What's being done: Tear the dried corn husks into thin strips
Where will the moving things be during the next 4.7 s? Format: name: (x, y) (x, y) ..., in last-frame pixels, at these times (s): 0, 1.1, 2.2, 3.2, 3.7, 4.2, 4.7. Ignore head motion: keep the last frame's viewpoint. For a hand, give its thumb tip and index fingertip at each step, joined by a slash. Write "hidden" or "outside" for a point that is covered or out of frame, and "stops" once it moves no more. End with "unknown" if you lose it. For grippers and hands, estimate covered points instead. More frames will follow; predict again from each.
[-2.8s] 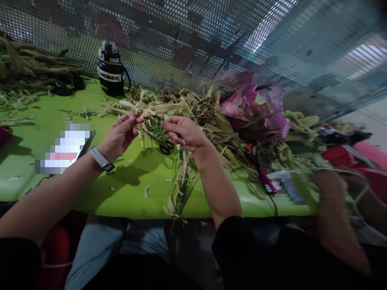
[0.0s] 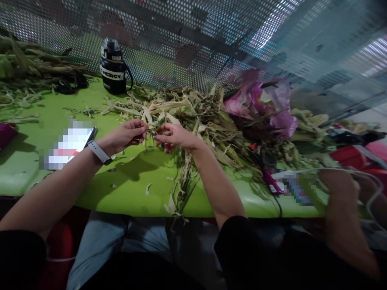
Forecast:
small bunch of pale corn husk strips: (149, 125) (150, 129) (150, 127) (149, 125) (152, 125) (157, 131) (155, 132)
left hand: (150, 129)/(147, 132) (154, 134)/(150, 138) (149, 131)/(147, 133) (149, 129)/(146, 131) (153, 131)/(151, 134) (155, 139)/(153, 142) (147, 136)/(149, 139)
right hand: (152, 140)/(157, 136) (155, 139)/(151, 131) (158, 136)/(162, 139) (160, 140)/(163, 142) (173, 116)/(172, 127) (169, 114)/(172, 125) (177, 142)/(177, 142)

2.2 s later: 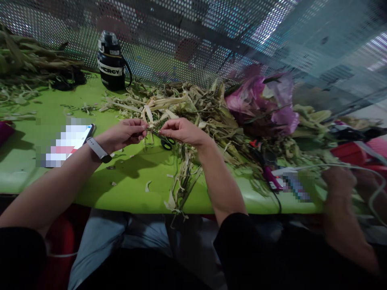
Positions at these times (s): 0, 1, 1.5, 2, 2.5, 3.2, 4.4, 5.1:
small bunch of pale corn husk strips: (149, 123) (148, 122) (151, 122) (156, 128) (153, 129) (135, 105) (151, 120) (153, 117)
left hand: (148, 128)/(146, 129) (147, 126)/(145, 128) (151, 128)/(149, 131) (154, 136)/(152, 139) (146, 133)/(148, 136) (136, 108)/(134, 110) (154, 126)/(151, 129) (156, 125)/(154, 127)
right hand: (157, 133)/(161, 136) (159, 137)/(162, 139) (172, 112)/(171, 124) (168, 110)/(171, 121) (176, 139)/(177, 139) (154, 137)/(155, 139) (153, 124)/(154, 118) (154, 120)/(157, 117)

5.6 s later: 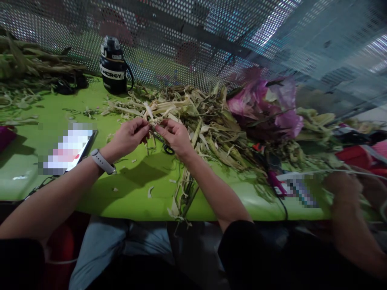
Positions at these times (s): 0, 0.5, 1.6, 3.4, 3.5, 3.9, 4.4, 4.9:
small bunch of pale corn husk strips: (151, 122) (153, 122) (149, 125) (175, 115) (173, 115) (158, 113) (160, 123) (162, 118)
left hand: (153, 129)/(150, 135) (159, 130)/(157, 134) (148, 126)/(147, 130) (176, 118)/(174, 122) (172, 119)/(169, 123) (155, 113)/(155, 115) (160, 125)/(158, 132) (155, 129)/(158, 130)
right hand: (153, 126)/(155, 126) (155, 126)/(157, 126) (153, 136)/(155, 143) (169, 122)/(169, 127) (175, 113)/(168, 121) (165, 117)/(161, 127) (170, 117)/(159, 126) (174, 115)/(162, 123)

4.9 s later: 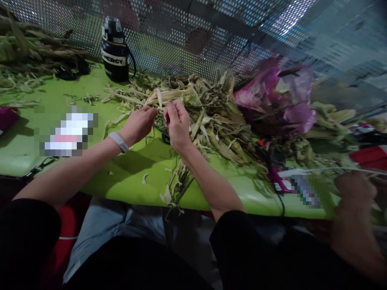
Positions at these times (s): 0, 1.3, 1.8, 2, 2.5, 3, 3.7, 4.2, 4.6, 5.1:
small bunch of pale corn husk strips: (160, 105) (168, 119) (159, 111) (159, 110) (156, 115) (158, 115) (156, 131) (154, 132) (154, 133) (157, 130)
left hand: (152, 117)/(156, 118) (167, 128)/(166, 132) (162, 122)/(161, 129) (162, 114)/(161, 117) (159, 112)/(157, 115) (157, 116)/(157, 117) (158, 137)/(153, 141) (154, 136)/(152, 135) (153, 136)/(151, 137) (156, 138)/(151, 140)
right hand: (170, 101)/(159, 110) (182, 93)/(171, 108) (157, 108)/(163, 121) (161, 105)/(165, 114) (155, 121)/(159, 127) (157, 109)/(162, 118) (158, 129)/(160, 133) (159, 130)/(158, 131) (161, 134)/(162, 136) (162, 128)/(164, 130)

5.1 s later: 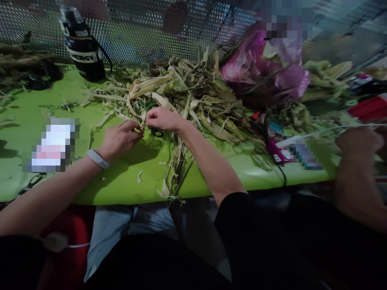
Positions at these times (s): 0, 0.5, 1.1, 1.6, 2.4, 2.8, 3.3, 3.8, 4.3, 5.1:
small bunch of pale corn husk strips: (143, 127) (144, 133) (141, 136) (139, 134) (138, 135) (140, 135) (140, 138) stops
left hand: (143, 135)/(139, 138) (140, 140)/(144, 138) (143, 139)/(139, 137) (141, 141)/(140, 140) (142, 136)/(137, 141) (141, 137)/(139, 140) (136, 138)/(139, 137) (138, 142)/(139, 140) (139, 144)/(138, 140) (141, 148)/(141, 140)
right hand: (148, 124)/(150, 126) (146, 128)/(149, 129) (147, 140)/(150, 139) (131, 126)/(143, 126) (140, 139)/(142, 140) (143, 138)/(143, 140) (144, 142)/(144, 143) stops

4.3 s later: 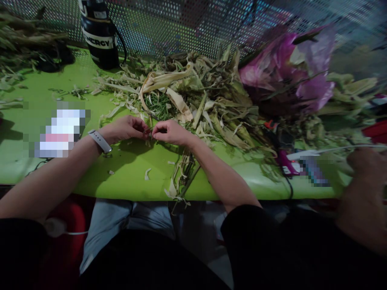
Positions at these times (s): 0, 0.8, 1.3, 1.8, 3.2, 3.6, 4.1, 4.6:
left hand: (149, 139)/(148, 135) (151, 144)/(151, 135) (150, 138)/(151, 134) (149, 138)/(149, 133) (143, 129)/(146, 128) (145, 131)/(148, 132) (145, 130)/(148, 130) (142, 132)/(145, 130)
right hand: (154, 137)/(153, 139) (153, 136)/(152, 137) (153, 137)/(152, 139) (153, 140)/(152, 141) (152, 135)/(147, 131) (149, 133)/(147, 130) stops

